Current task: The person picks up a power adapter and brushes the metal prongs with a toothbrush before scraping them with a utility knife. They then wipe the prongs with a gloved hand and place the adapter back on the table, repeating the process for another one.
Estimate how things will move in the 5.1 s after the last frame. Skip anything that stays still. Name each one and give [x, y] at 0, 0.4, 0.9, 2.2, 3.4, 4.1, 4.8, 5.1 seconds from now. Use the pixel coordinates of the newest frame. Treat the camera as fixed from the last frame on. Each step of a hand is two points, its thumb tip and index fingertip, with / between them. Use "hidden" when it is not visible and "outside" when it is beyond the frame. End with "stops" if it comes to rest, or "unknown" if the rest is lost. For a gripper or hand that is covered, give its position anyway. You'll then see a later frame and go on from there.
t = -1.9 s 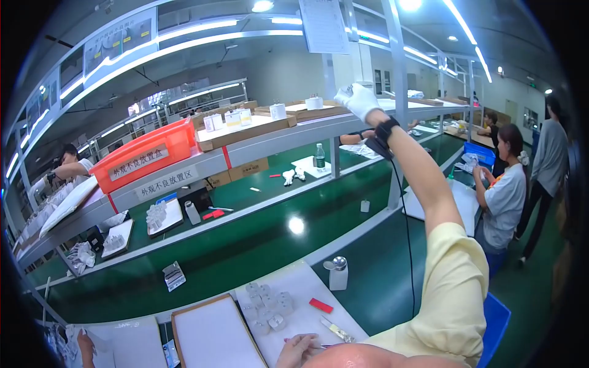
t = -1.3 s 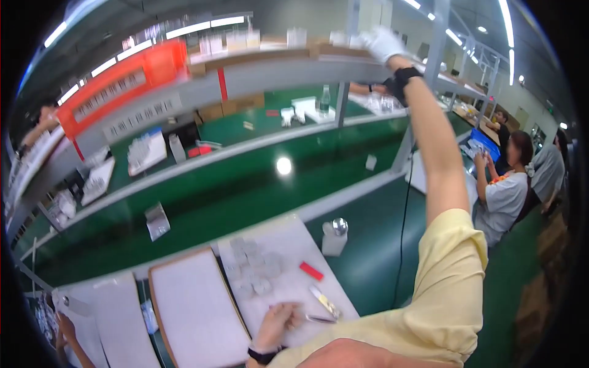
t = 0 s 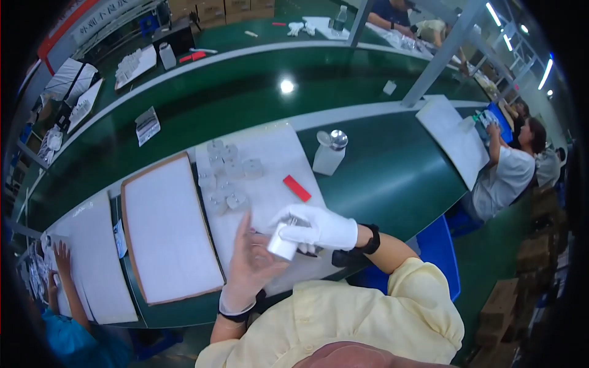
white power adapter: [285, 240] [279, 244] [284, 242] [273, 271] [259, 273] [260, 268] [266, 272] [254, 267]
left hand: [275, 253]/[253, 217] [291, 258]/[274, 217] [292, 261]/[273, 221] [285, 282]/[283, 261] [277, 278]/[270, 258] [274, 273]/[267, 256] [281, 276]/[271, 258] [277, 272]/[259, 245]
right hand: [282, 228]/[275, 221] [287, 226]/[276, 225] [274, 246]/[272, 227] [280, 271]/[272, 254] [310, 217]/[303, 202] [327, 172]/[332, 145] [296, 265]/[270, 261] [293, 255]/[274, 246]

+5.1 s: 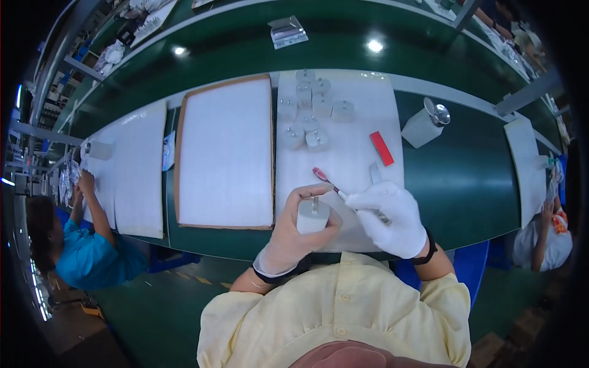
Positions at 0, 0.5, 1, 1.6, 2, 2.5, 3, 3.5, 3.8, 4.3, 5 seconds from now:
white power adapter: [312, 217] [311, 222] [319, 222] [322, 220] [314, 224] [306, 221] [315, 222] [314, 223] [306, 225] [309, 231] [316, 250]
left hand: [335, 230]/[325, 194] [338, 239]/[329, 212] [335, 248]/[344, 221] [341, 243]/[342, 211] [326, 243]/[340, 213] [327, 229]/[312, 192] [322, 224]/[327, 208] [294, 210]/[331, 209] [295, 214]/[324, 205] [300, 226]/[319, 210] [327, 253]/[330, 229]
right hand: [359, 217]/[346, 201] [344, 230]/[333, 223] [339, 209]/[326, 200] [333, 212]/[324, 205] [329, 217]/[323, 210] [321, 221]/[320, 214] [332, 206]/[329, 203] [326, 223]/[316, 201] [320, 227]/[314, 205] [328, 232]/[320, 211] [375, 193]/[379, 175]

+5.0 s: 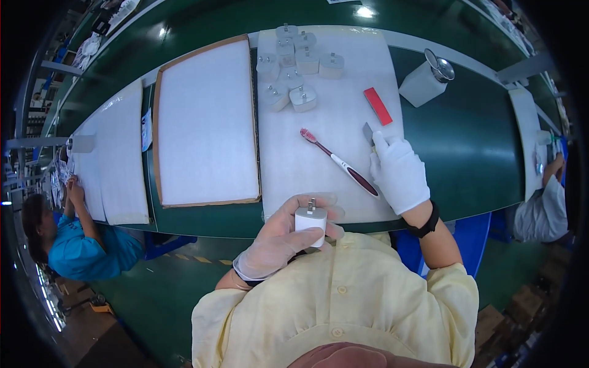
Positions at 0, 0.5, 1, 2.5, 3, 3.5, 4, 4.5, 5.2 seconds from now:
white power adapter: [310, 224] [302, 200] [299, 206] [295, 203] [295, 201] [301, 207] [300, 211] [296, 204] [308, 206]
maroon and white toothbrush: [339, 162] [333, 152] [328, 191] [452, 77] [325, 187] [347, 204] [346, 206] [336, 142] [342, 168]
left hand: [323, 227]/[325, 199] [320, 209]/[311, 182] [318, 211]/[311, 189] [313, 208]/[309, 187] [313, 210]/[310, 188] [319, 211]/[309, 196] [317, 213]/[310, 197] [313, 213]/[310, 193] [330, 222]/[325, 188]
right hand: [373, 158]/[377, 138] [348, 166]/[337, 147] [351, 214]/[333, 192] [470, 111]/[466, 79] [369, 219]/[338, 191] [353, 219]/[321, 197] [353, 217]/[321, 196] [364, 182]/[345, 154] [376, 155]/[374, 130]

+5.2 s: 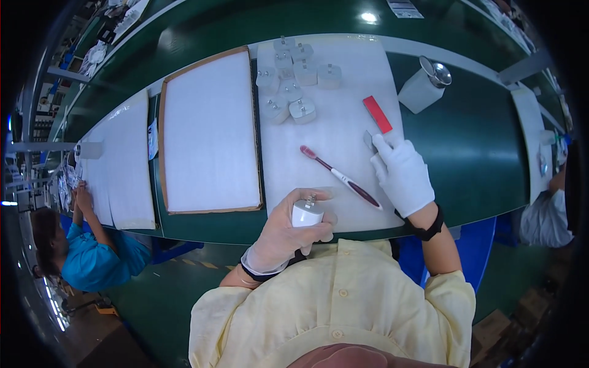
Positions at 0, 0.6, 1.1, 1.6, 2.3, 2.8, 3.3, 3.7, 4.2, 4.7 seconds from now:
white power adapter: [307, 213] [294, 202] [292, 205] [302, 205] [281, 201] [277, 196] [287, 198] [300, 201] [296, 197] [301, 207]
maroon and white toothbrush: [341, 177] [328, 180] [343, 210] [312, 195] [292, 191] [397, 173] [509, 160] [507, 156] [348, 139] [315, 202]
white power adapter: hidden hidden [514, 170] [514, 170] [514, 170] [514, 170] [506, 169] [503, 161] [451, 148] [355, 135]
left hand: [328, 229]/[325, 196] [312, 206]/[307, 189] [314, 208]/[306, 194] [317, 213]/[311, 191] [301, 206]/[291, 194] [298, 201]/[290, 188] [305, 202]/[296, 187] [315, 204]/[306, 190] [315, 205]/[311, 174] [319, 211]/[314, 186]
right hand: [375, 162]/[374, 137] [360, 212]/[338, 180] [347, 225]/[317, 202] [350, 218]/[320, 192] [324, 214]/[303, 191] [407, 191]/[402, 171] [505, 171]/[510, 170] [499, 166]/[505, 160] [357, 145]/[354, 115] [339, 221]/[322, 189]

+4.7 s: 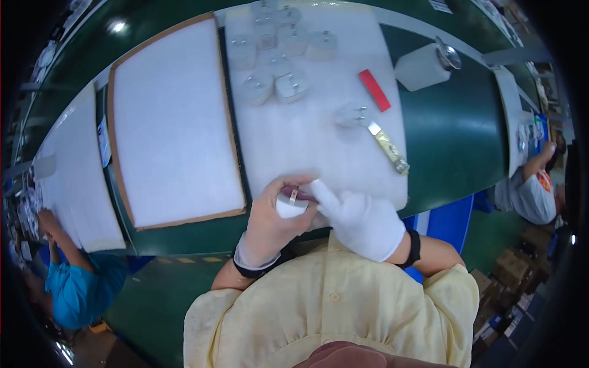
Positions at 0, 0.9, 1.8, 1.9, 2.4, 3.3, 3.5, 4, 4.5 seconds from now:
white power adapter: [291, 204] [267, 200] [297, 228] [294, 200] [322, 216] [325, 204] [326, 204] [319, 226] [313, 235]
maroon and white toothbrush: [308, 197] [318, 202] [326, 154] [334, 147] [351, 161] stops
utility knife with yellowish handle: [387, 146] [387, 146] [387, 146] [387, 146] [387, 146] [387, 146] [387, 146] [387, 146] [376, 127]
left hand: [313, 206]/[304, 178] [296, 202]/[285, 184] [328, 228]/[311, 186] [325, 215]/[303, 166] [341, 223]/[319, 156] [354, 223]/[338, 156] [353, 221]/[337, 156] [340, 237]/[329, 181] [333, 250]/[337, 207]
right hand: [335, 214]/[314, 181] [345, 216]/[333, 188] [354, 184]/[339, 150] [355, 174]/[342, 140] [333, 203]/[321, 193] [349, 197]/[331, 187] [346, 198]/[330, 187] [358, 195]/[351, 187] [382, 141]/[379, 115]

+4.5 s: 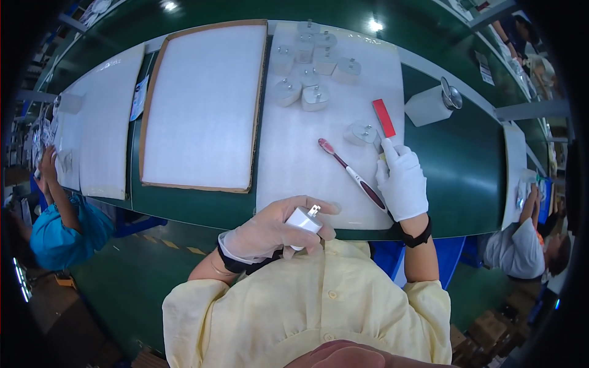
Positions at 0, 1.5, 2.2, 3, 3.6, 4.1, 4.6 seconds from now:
white power adapter: [303, 225] [312, 227] [318, 226] [312, 251] [315, 251] stops
utility knife with yellowish handle: [380, 150] [346, 215] [342, 221] [344, 244] [335, 243] stops
left hand: [318, 241]/[330, 208] [326, 236]/[330, 205] [328, 235]/[334, 201] [320, 271]/[335, 241] [321, 271]/[331, 243] stops
right hand: [383, 164]/[385, 141] [347, 219]/[349, 209] [344, 227]/[345, 215] [358, 246]/[345, 235] [358, 249]/[339, 235] stops

